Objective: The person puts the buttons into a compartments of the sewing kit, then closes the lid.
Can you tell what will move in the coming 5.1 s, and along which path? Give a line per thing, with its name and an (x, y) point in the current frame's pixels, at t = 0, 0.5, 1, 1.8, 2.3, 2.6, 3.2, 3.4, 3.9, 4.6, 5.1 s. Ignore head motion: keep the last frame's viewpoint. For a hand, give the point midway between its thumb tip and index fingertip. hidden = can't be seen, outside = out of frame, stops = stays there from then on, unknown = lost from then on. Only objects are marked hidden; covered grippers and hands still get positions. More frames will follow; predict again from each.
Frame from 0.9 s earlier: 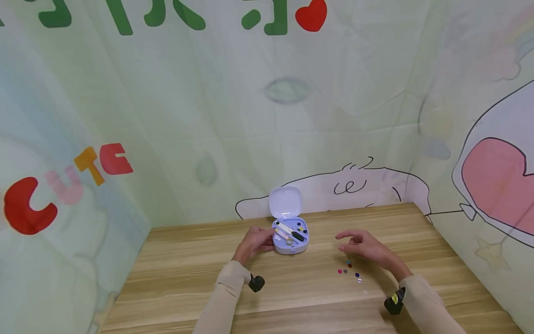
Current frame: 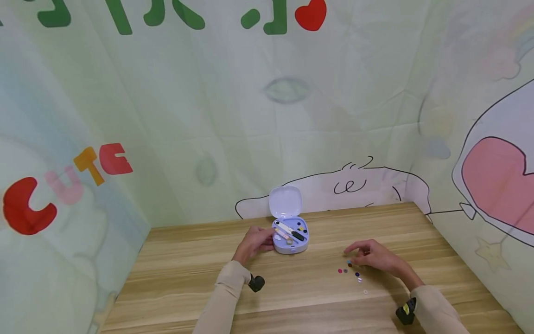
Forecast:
light blue button: (349, 261) (349, 261) (349, 261) hidden hidden hidden (313, 230) (312, 226) hidden hidden hidden
right hand: (336, 255) (337, 259) (337, 261) (339, 261) (333, 258) (325, 251) (305, 229) (303, 224) (299, 219) (289, 218) (284, 218)

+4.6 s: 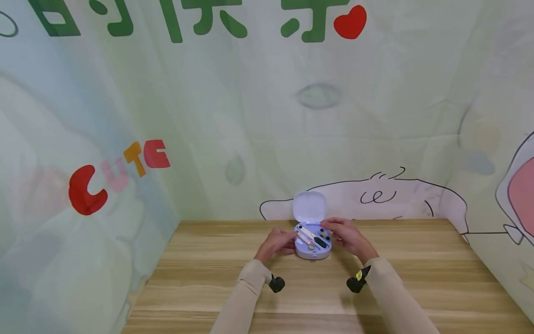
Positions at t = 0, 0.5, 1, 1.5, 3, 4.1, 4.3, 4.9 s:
right hand: (311, 223) (307, 222) (310, 223) (320, 231) (351, 274) (349, 281) stops

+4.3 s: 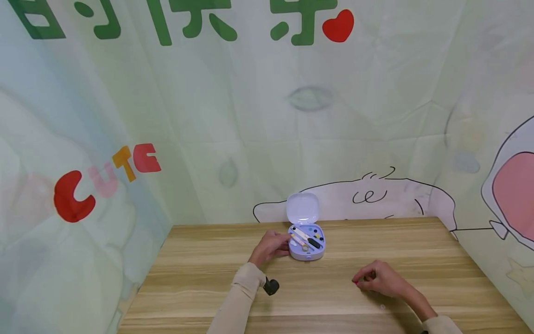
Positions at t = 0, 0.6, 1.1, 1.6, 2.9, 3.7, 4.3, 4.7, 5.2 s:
pink button: (356, 282) (357, 282) (357, 283) hidden (337, 251) (317, 223) (312, 224) (313, 232) (313, 232)
right hand: (343, 281) (345, 280) (345, 281) (344, 283) (326, 247) (311, 223) (303, 220) (306, 221) (318, 227)

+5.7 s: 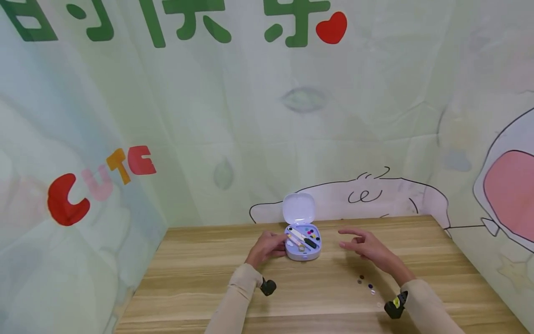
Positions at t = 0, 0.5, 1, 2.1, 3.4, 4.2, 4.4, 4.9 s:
dark red button: (361, 276) (361, 276) (361, 276) (362, 277) (361, 276) (350, 262) (345, 254) (330, 236)
right hand: (329, 236) (339, 254) (349, 269) (350, 277) (348, 275) (338, 257) (333, 250) (320, 232)

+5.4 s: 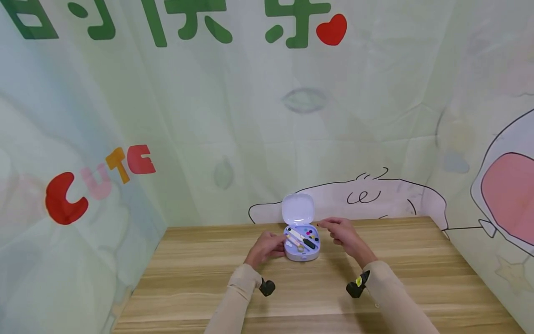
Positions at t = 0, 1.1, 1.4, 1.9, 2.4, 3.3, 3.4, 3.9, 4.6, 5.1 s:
dark red button: (314, 224) (304, 231) stops
right hand: (308, 222) (299, 218) (304, 219) (316, 222) (325, 236) (343, 273) (343, 276) (344, 279) stops

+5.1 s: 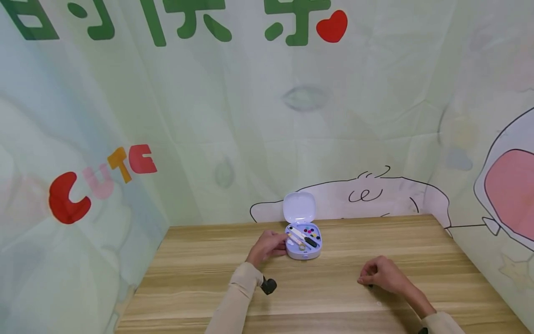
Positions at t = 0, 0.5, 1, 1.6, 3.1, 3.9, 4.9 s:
gray button: (359, 281) (358, 281) (359, 281) hidden (329, 236) (312, 223) (309, 230)
right hand: (348, 278) (348, 279) (348, 279) (345, 278) (319, 233) (304, 222) (320, 227)

